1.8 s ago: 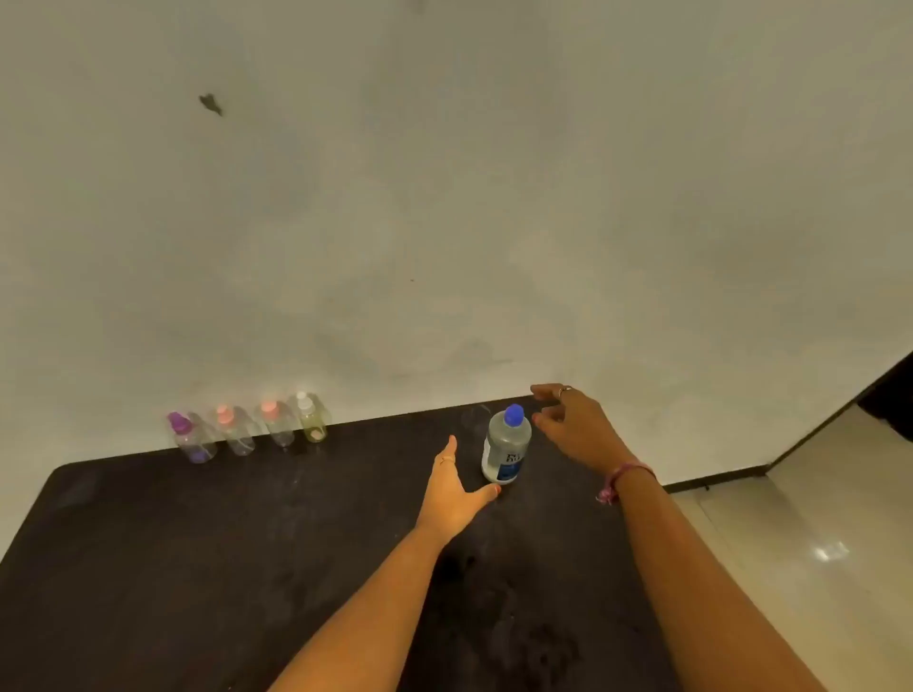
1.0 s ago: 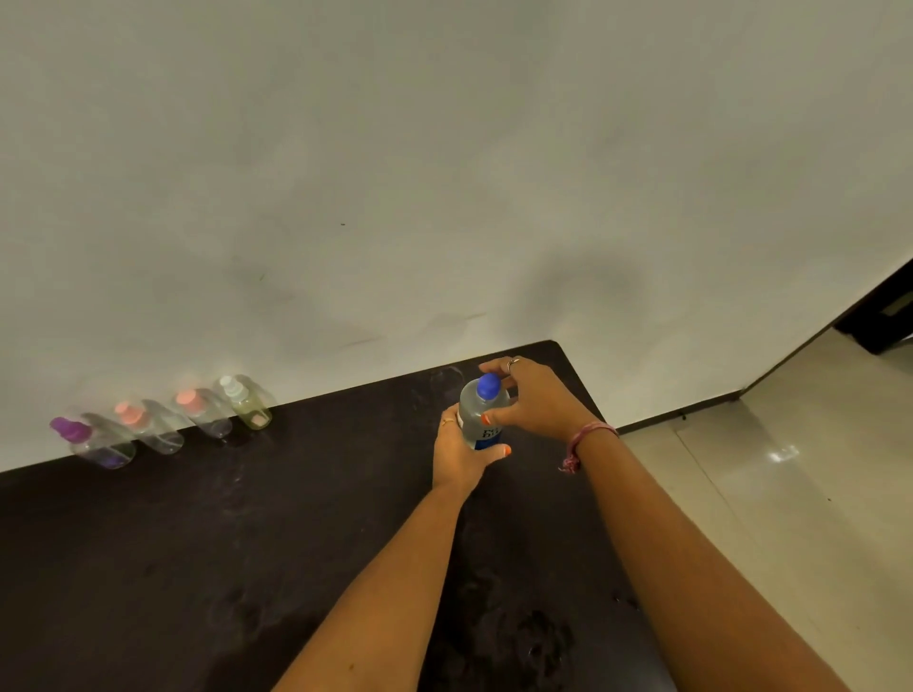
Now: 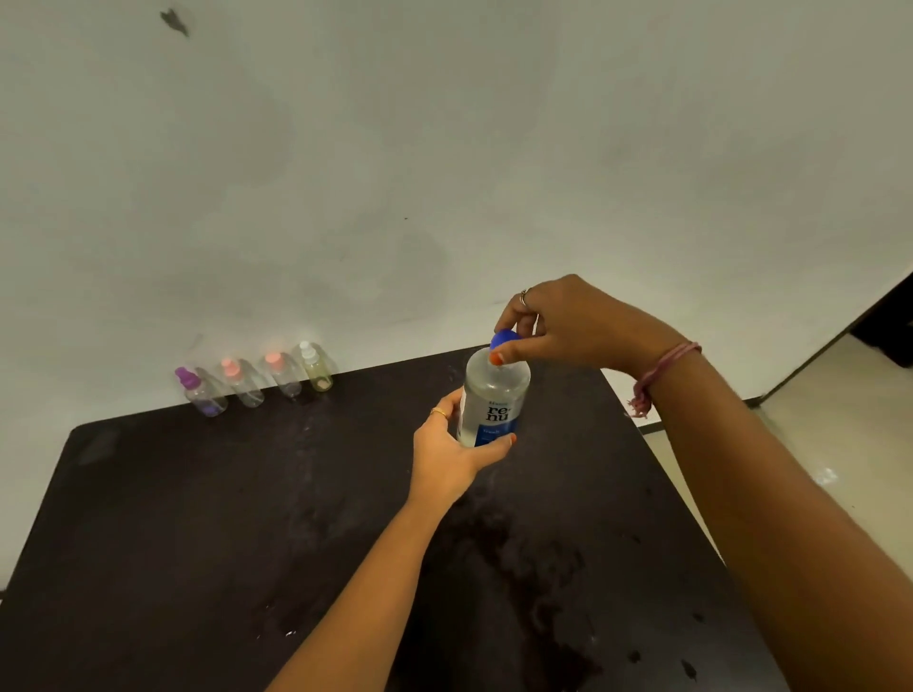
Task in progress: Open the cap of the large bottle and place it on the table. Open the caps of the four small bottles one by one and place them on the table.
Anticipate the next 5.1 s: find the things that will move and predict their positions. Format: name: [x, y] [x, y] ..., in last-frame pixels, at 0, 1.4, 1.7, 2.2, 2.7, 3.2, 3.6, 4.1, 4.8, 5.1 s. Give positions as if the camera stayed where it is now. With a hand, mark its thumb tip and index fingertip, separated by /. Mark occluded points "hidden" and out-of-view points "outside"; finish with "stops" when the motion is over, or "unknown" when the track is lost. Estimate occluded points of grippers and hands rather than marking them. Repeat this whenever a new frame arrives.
large clear bottle with blue label: [492, 399] [429, 478] [437, 482] [461, 483] [478, 482] [496, 489] stops
blue cap: [504, 342] [428, 416] [443, 414] [478, 418] [557, 457] [544, 512] [538, 528] stops
left hand: [508, 436]/[467, 387] [457, 519]/[402, 450] [461, 518]/[408, 456] [484, 521]/[434, 458] [500, 521]/[457, 464] [508, 528]/[474, 475] [507, 535]/[472, 483] [476, 548]/[434, 476] [275, 482]/[233, 437] [244, 448]/[207, 412]
right hand: [489, 350]/[494, 330] [415, 462]/[380, 382] [425, 440]/[398, 397] [449, 433]/[449, 402] [540, 462]/[555, 430] [538, 526]/[543, 495] [536, 546]/[539, 505] [557, 543]/[556, 499] [374, 458]/[365, 428] [319, 398]/[317, 372]

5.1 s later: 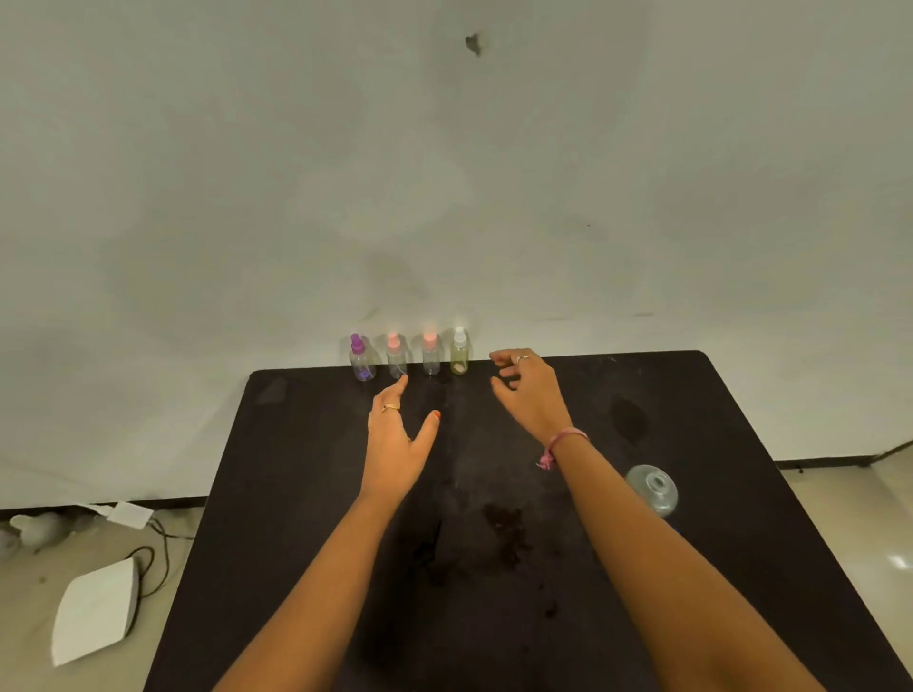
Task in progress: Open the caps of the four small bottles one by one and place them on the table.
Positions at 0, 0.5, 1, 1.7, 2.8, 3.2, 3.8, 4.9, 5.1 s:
small yellowish bottle: [459, 357] [459, 357] [465, 363] [437, 404] [461, 468] [461, 450] [478, 452] [505, 465] [503, 466]
white spray cap with tube: [459, 335] [459, 335] [460, 346] [462, 370] [497, 423] [491, 410] [516, 415] [544, 425] [541, 436]
left hand: [436, 412]/[404, 376] [418, 399]/[391, 368] [410, 413]/[386, 383] [437, 430]/[417, 391] [463, 509]/[438, 465] [467, 487]/[439, 434] [482, 490]/[458, 436] [514, 501]/[491, 452] [519, 498]/[495, 453]
right hand: [493, 380]/[492, 356] [469, 354]/[455, 317] [477, 350]/[472, 343] [470, 369]/[457, 350] [469, 441]/[478, 432] [460, 427]/[474, 419] [473, 439]/[495, 418] [512, 456]/[510, 416] [527, 469]/[499, 404]

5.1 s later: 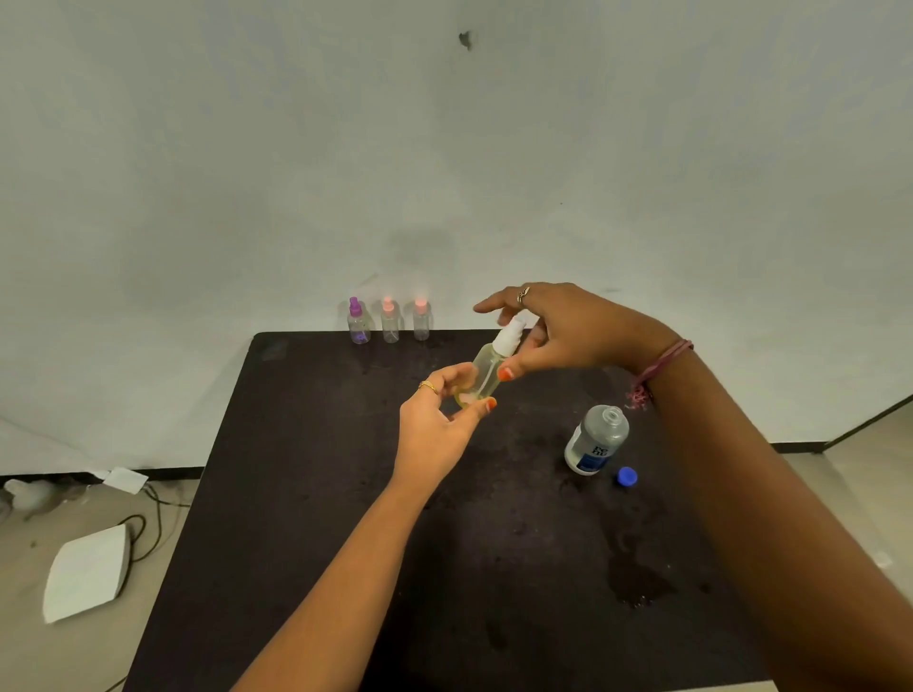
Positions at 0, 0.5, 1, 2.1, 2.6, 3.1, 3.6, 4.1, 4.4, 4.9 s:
small yellowish bottle: [481, 375] [489, 373] [487, 378] [492, 429] [495, 445] stops
white spray cap with tube: [509, 337] [515, 334] [549, 312] [538, 443] [524, 476] stops
left hand: [493, 400]/[474, 364] [495, 399]/[477, 363] [493, 401]/[473, 371] [504, 448]/[484, 432] [499, 466]/[487, 449] [498, 472]/[485, 449] [453, 458]/[445, 432] [387, 386]/[376, 363] [373, 363]/[361, 341] [368, 373]/[355, 349]
right hand: [498, 363]/[478, 318] [505, 355]/[489, 332] [532, 328]/[525, 309] [533, 441]/[543, 435] [515, 481]/[529, 471] [509, 482]/[525, 469] [530, 445]/[538, 438] [477, 351]/[479, 345] [442, 314]/[436, 306] [426, 319]/[420, 305]

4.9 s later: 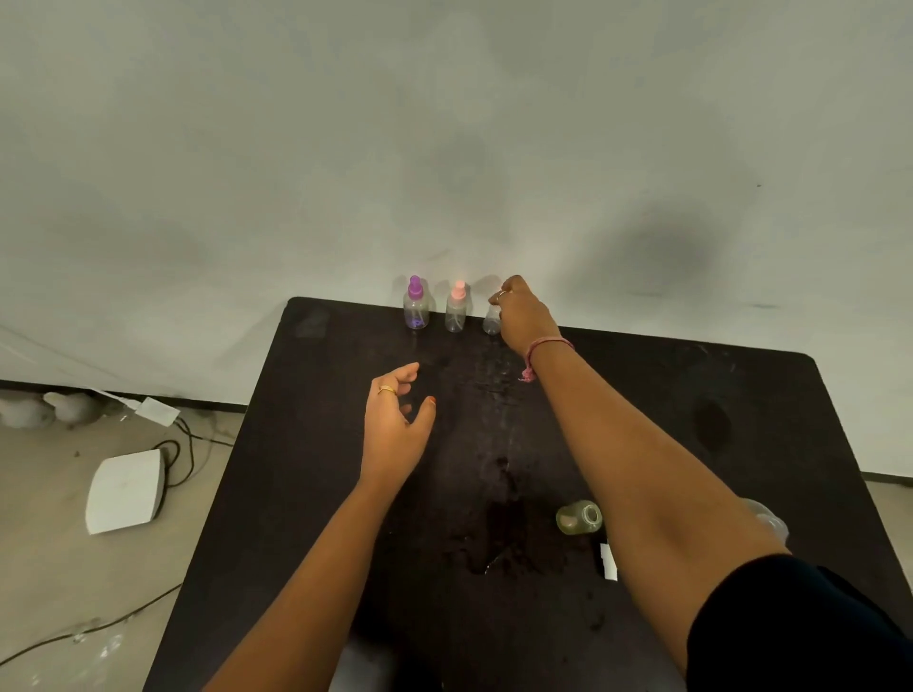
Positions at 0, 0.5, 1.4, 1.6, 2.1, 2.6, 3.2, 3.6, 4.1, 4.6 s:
small clear bottle: [492, 321] [485, 354] [471, 457] [457, 473] [466, 500] [474, 505] [475, 513] [478, 520] [464, 512] [479, 513]
pink screw cap: [506, 310] [511, 329] [500, 431] [489, 462] [492, 493] [503, 494] [506, 505] [512, 511] [555, 486] [532, 558]
left hand: [429, 398]/[415, 361] [461, 405]/[433, 360] [484, 500]/[448, 434] [472, 523]/[437, 457] [478, 551]/[442, 482] [486, 552]/[452, 484] [489, 555]/[456, 490] [491, 556]/[462, 495] [480, 537]/[452, 492] [486, 536]/[468, 494]
right hand: [509, 319]/[501, 296] [519, 326]/[507, 304] [490, 453]/[473, 430] [465, 522]/[455, 438] [471, 531]/[475, 474] [476, 533]/[483, 478] [493, 536]/[472, 473] [508, 534]/[482, 497] [540, 503]/[544, 462] [521, 564]/[536, 540]

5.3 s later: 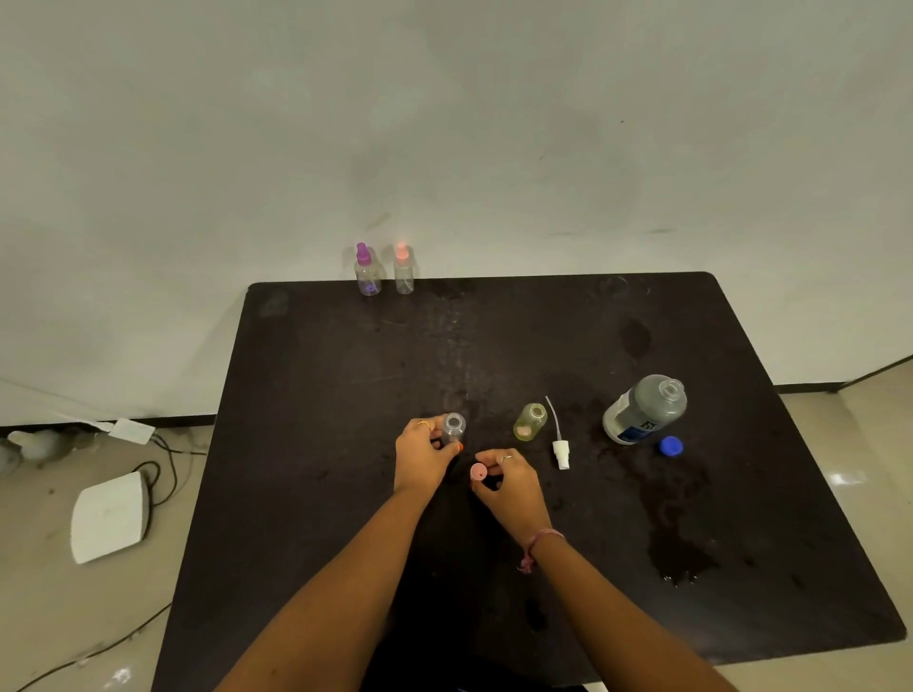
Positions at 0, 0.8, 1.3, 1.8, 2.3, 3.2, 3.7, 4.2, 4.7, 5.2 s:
small clear bottle: [404, 277] [404, 277] [404, 277] [404, 281] [366, 314] [357, 386] [358, 403] stops
pink spray cap with tube: [401, 251] [401, 251] [401, 251] [411, 268] [379, 277] [362, 336] [367, 359] [367, 357] [366, 367] [392, 319]
left hand: [455, 446]/[441, 421] [400, 425]/[395, 387] [350, 356]/[340, 334] [336, 349]/[326, 333] [379, 337]/[342, 301] [370, 402]/[341, 372] [374, 418]/[343, 382] stops
right hand: [474, 480]/[475, 456] [457, 360]/[458, 340] [414, 266]/[405, 244] [414, 271]/[412, 260] [373, 276]/[373, 266] [330, 368]/[341, 326] [347, 379]/[350, 359] [332, 390]/[340, 347] [338, 404]/[328, 345] [368, 344]/[365, 321]

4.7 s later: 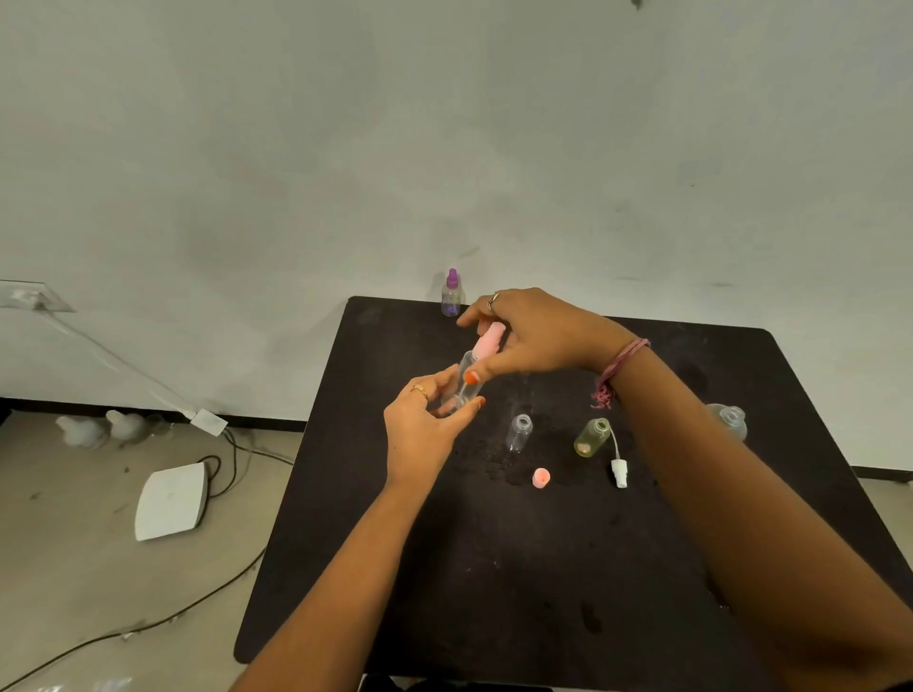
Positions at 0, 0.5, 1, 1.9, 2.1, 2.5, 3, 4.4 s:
small clear bottle: [462, 385] [462, 383] [445, 397] [442, 437] [448, 433] stops
pink spray cap with tube: [489, 340] [517, 303] [549, 326] [478, 470] stops
left hand: [476, 398]/[453, 369] [470, 400]/[447, 370] [456, 414]/[433, 387] [450, 454]/[435, 430] [455, 451]/[441, 431] [457, 454]/[441, 429] [418, 435]/[408, 401] [399, 350]/[386, 332]
right hand: [465, 365]/[456, 324] [495, 321]/[492, 305] [523, 330]/[528, 315] [470, 471]/[481, 467] [470, 468]/[481, 466] [469, 473]/[483, 469] [486, 425]/[493, 412] [466, 286]/[460, 283]

